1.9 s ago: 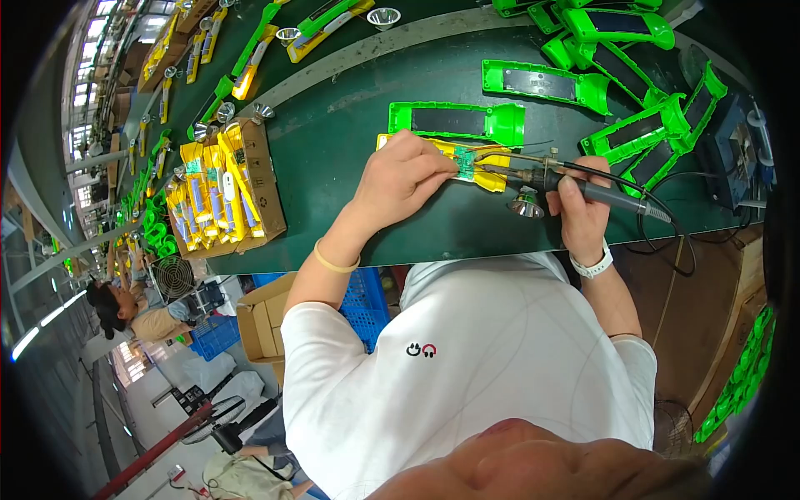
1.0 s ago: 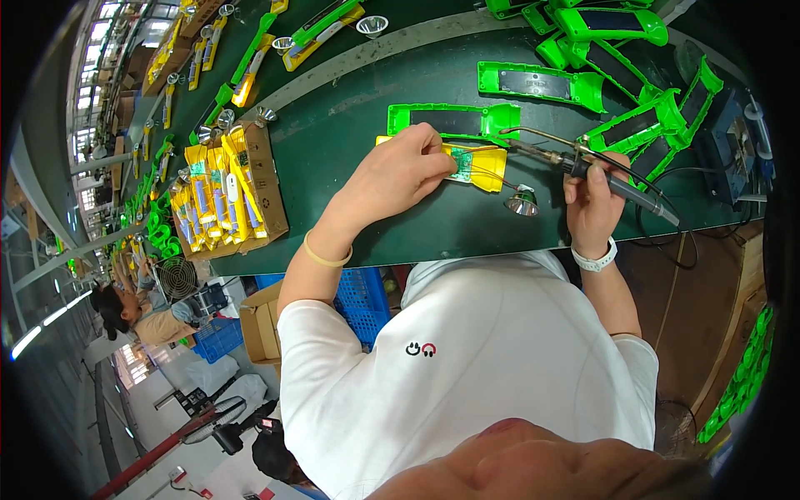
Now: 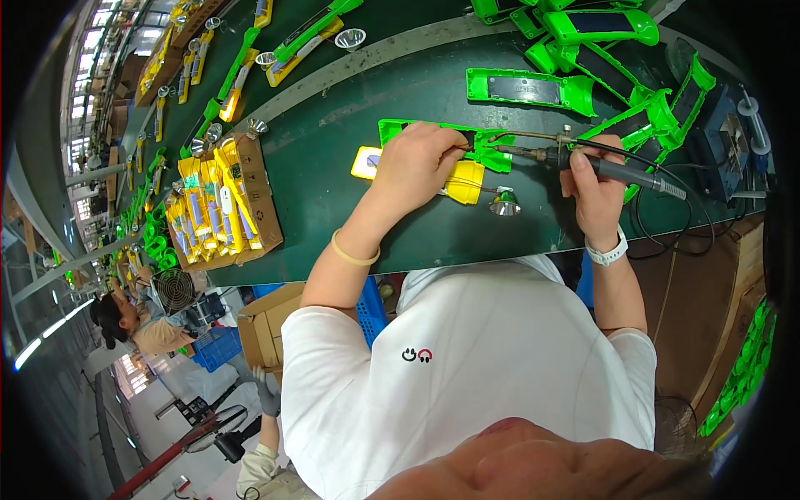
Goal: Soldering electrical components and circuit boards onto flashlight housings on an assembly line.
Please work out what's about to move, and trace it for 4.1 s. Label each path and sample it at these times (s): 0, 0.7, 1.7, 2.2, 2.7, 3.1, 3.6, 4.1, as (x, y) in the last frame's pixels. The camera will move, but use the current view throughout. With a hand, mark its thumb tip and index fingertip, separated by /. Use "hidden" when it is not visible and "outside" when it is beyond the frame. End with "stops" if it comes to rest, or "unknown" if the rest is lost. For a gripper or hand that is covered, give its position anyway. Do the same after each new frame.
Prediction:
soldering iron: (598, 166) (582, 159) (581, 166) (541, 159) (519, 162) (583, 159) (629, 131) (605, 121)
yellow flashlight housing with circuit board: (425, 174) (424, 175) (439, 193) stops
green flashlight housing with solar panel: (448, 141) (447, 141) (468, 161) (452, 154) (452, 154) (452, 154) (452, 154) (454, 162)
left hand: (455, 154)/(459, 147) (454, 155)/(457, 152) (462, 171)/(456, 162) (405, 149)/(407, 146) (409, 157)/(415, 150) (409, 157)/(414, 152) (409, 155)/(412, 150) (408, 149)/(411, 134)
right hand: (574, 156)/(584, 149) (541, 156)/(558, 144) (560, 156)/(565, 136) (506, 160)/(523, 142) (485, 163)/(500, 150) (560, 149)/(575, 136) (619, 124)/(622, 103) (587, 106)/(588, 86)

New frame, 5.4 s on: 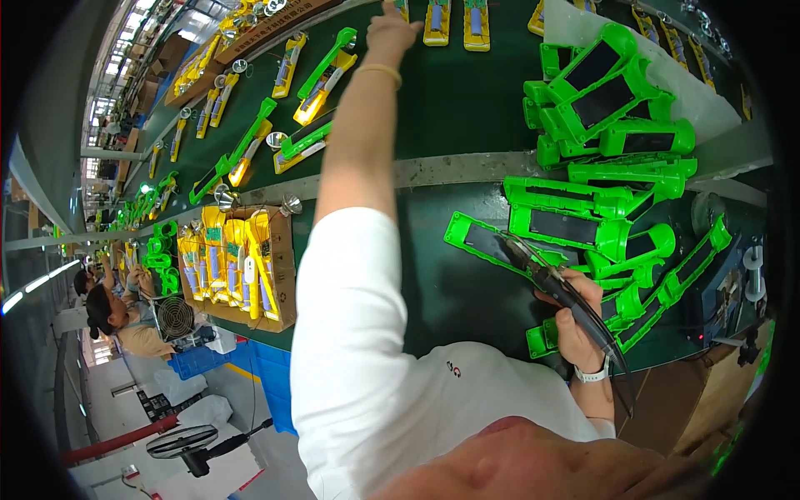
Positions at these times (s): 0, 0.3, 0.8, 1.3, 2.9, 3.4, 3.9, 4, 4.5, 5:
soldering iron: (562, 290) (577, 299) (614, 304) (593, 338) (555, 344) (555, 344) (552, 338) (550, 337) (584, 337) (564, 323)
green flashlight housing with solar panel: (494, 245) (485, 260) (457, 262) stops
yellow flashlight housing with circuit board: (399, 9) (371, 37) (457, 294) (452, 284) (452, 296) stops
left hand: (420, 25)/(394, 20) (383, 55)/(364, 39) (422, 303)/(435, 276) (391, 275)/(392, 263) (450, 305)/(451, 296) (432, 310)/(443, 308) (440, 312)/(457, 305) (440, 313)/(456, 306) (438, 313)/(460, 307) (464, 318)/(474, 305)
right hand: (559, 316)/(561, 288) (563, 307)/(565, 272) (615, 308)/(625, 278) (597, 343)/(601, 318) (532, 340)/(552, 327) (538, 340)/(557, 327) (523, 336)/(541, 325) (518, 335)/(537, 324) (566, 327)/(581, 314) (558, 319)/(557, 301)

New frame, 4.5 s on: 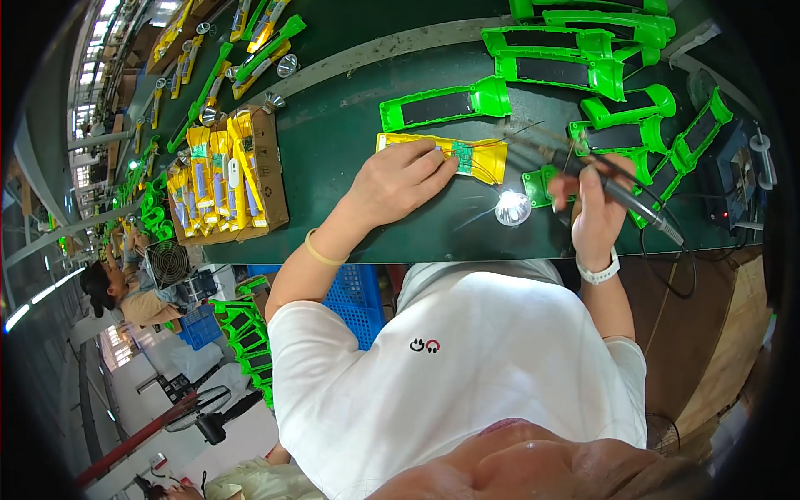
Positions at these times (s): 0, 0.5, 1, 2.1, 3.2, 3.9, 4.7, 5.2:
soldering iron: (602, 184) (576, 155) (581, 201) (601, 182) (615, 115) (579, 125) (596, 114) (565, 107)
green flashlight housing with solar panel: (444, 106) (444, 106) (444, 106) (444, 106) (444, 106) (451, 115) (451, 117) (459, 125)
yellow flashlight housing with circuit board: (445, 155) (445, 153) (445, 154) (447, 155) (432, 150) stops
left hand: (433, 175)/(456, 162) (463, 179)/(471, 155) (434, 175)/(455, 160) (438, 169)/(454, 165) (462, 137)/(468, 127) (460, 123)/(461, 119) (462, 120)/(456, 117) (470, 130)/(464, 125)
right hand: (580, 170)/(593, 158) (568, 146)/(563, 134) (571, 193)/(583, 182) (587, 171)/(598, 158) (608, 102)/(599, 99) (547, 126)/(561, 111) (564, 102)/(571, 90) (518, 95)/(529, 79)

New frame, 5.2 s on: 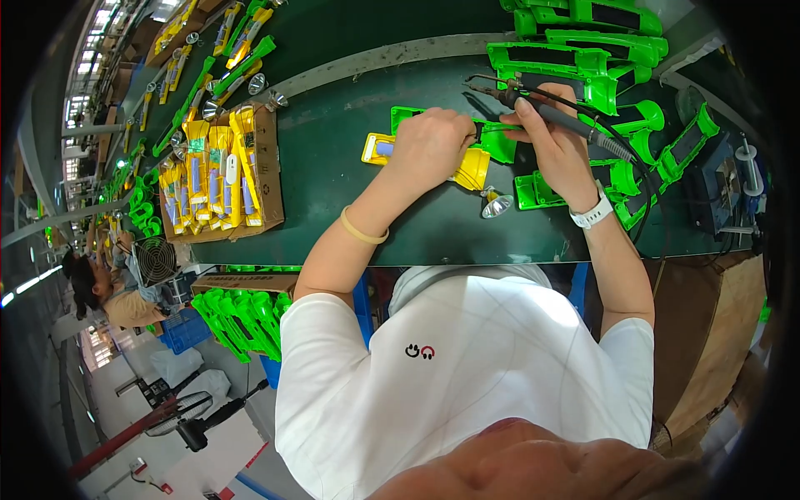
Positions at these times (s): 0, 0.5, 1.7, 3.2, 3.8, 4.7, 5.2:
soldering iron: (562, 119) (558, 119) (516, 121) (636, 222) (657, 225) (682, 231) (582, 155)
green flashlight housing with solar panel: (460, 132) (453, 127) (453, 127) (456, 125) (441, 147) outside outside
yellow flashlight housing with circuit board: (428, 159) (432, 160) (429, 161) (429, 161) (440, 165) (334, 15) (334, 15)
yellow flashlight housing with circuit board: hidden hidden hidden hidden hidden outside (436, 213)
green flashlight housing with solar panel: (569, 184) (569, 184) (569, 184) (576, 153) (583, 160) (570, 150) (464, 123)
left hand: (471, 138)/(465, 133) (409, 133)/(408, 123) (411, 123)/(411, 121) (411, 113)/(410, 104) (396, 171)/(392, 142) outside (401, 221)/(407, 188)
right hand: (521, 105)/(530, 92) (521, 114)/(538, 101) (476, 125)/(493, 116) (634, 234)/(645, 205) (654, 228)/(664, 215) (681, 253)/(686, 218) (597, 167)/(583, 134)

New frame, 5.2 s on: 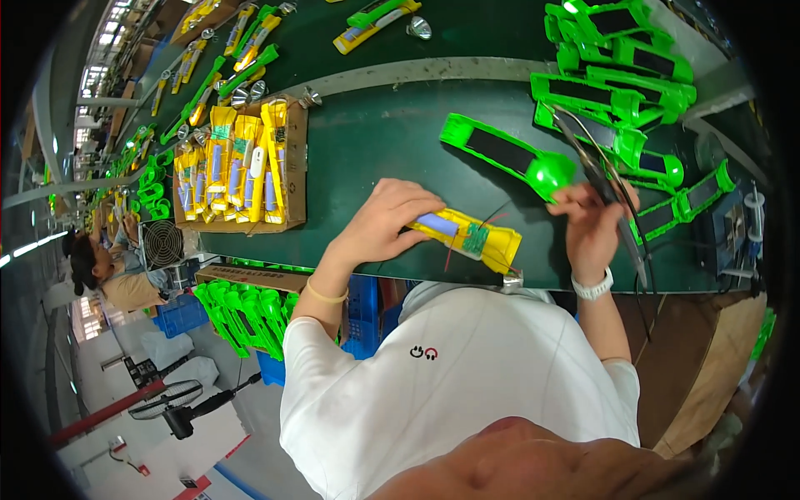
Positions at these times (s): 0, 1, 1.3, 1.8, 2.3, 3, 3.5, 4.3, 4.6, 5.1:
soldering iron: (609, 197) (620, 208) (591, 241) (566, 252) (557, 252) (573, 256) (568, 257) (556, 255) (556, 253) (566, 255)
yellow flashlight housing with circuit board: (462, 234) (455, 213) stops
green flashlight housing with solar panel: (506, 152) (449, 172) stops
left hand: (429, 238)/(440, 207) (386, 218)/(389, 180) (448, 236)/(454, 228) (451, 227)/(451, 220) (449, 226)/(448, 221) (452, 226)/(453, 217) (434, 234)/(443, 219) (441, 236)/(457, 229) stops
right hand: (621, 211)/(612, 177) (625, 207)/(622, 191) (584, 230)/(588, 222) (541, 246)/(558, 237) (530, 249)/(545, 238) (556, 247)/(567, 239) (547, 251)/(562, 241) (531, 252)/(547, 240) (533, 250)/(548, 237) (551, 249)/(562, 241)

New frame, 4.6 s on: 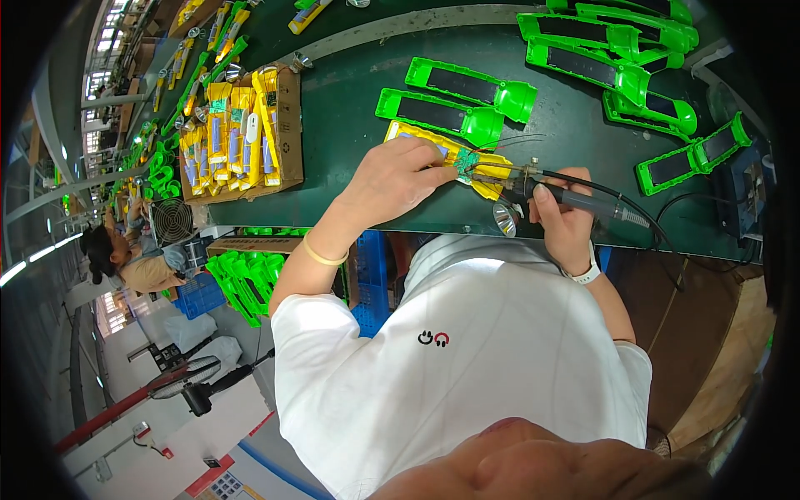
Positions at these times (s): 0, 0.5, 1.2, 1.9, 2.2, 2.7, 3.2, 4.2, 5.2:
soldering iron: (561, 196) (572, 197) (609, 192) (623, 158) (572, 146) (551, 138) (580, 94) (603, 172) (554, 154)
yellow flashlight housing with circuit board: (451, 157) (451, 157) (454, 159) (421, 148) (415, 148) (414, 149) (412, 149) (457, 169) (457, 169)
green flashlight housing with solar panel: (439, 115) (439, 115) (439, 115) (439, 115) (439, 118) (439, 118) (441, 119) (488, 132) (488, 132)
green flashlight housing with solar panel: (470, 86) (470, 86) (470, 86) (470, 86) (470, 86) (470, 86) (473, 63) (482, 77) (482, 77)
left hand: (436, 180)/(450, 173) (437, 180)/(453, 173) (448, 175)/(450, 162) (452, 138)/(459, 130) (447, 134)/(451, 127) (444, 137)/(447, 131) (443, 135)/(446, 129) (453, 139)/(453, 129) (441, 123)/(447, 121)
right hand: (535, 192)/(552, 179) (555, 190)/(567, 182) (596, 179)/(602, 172) (614, 140)/(615, 138) (547, 142)/(564, 132) (525, 140)/(543, 130) (561, 99)/(570, 85) (574, 162)/(593, 148) (520, 147)/(537, 141)

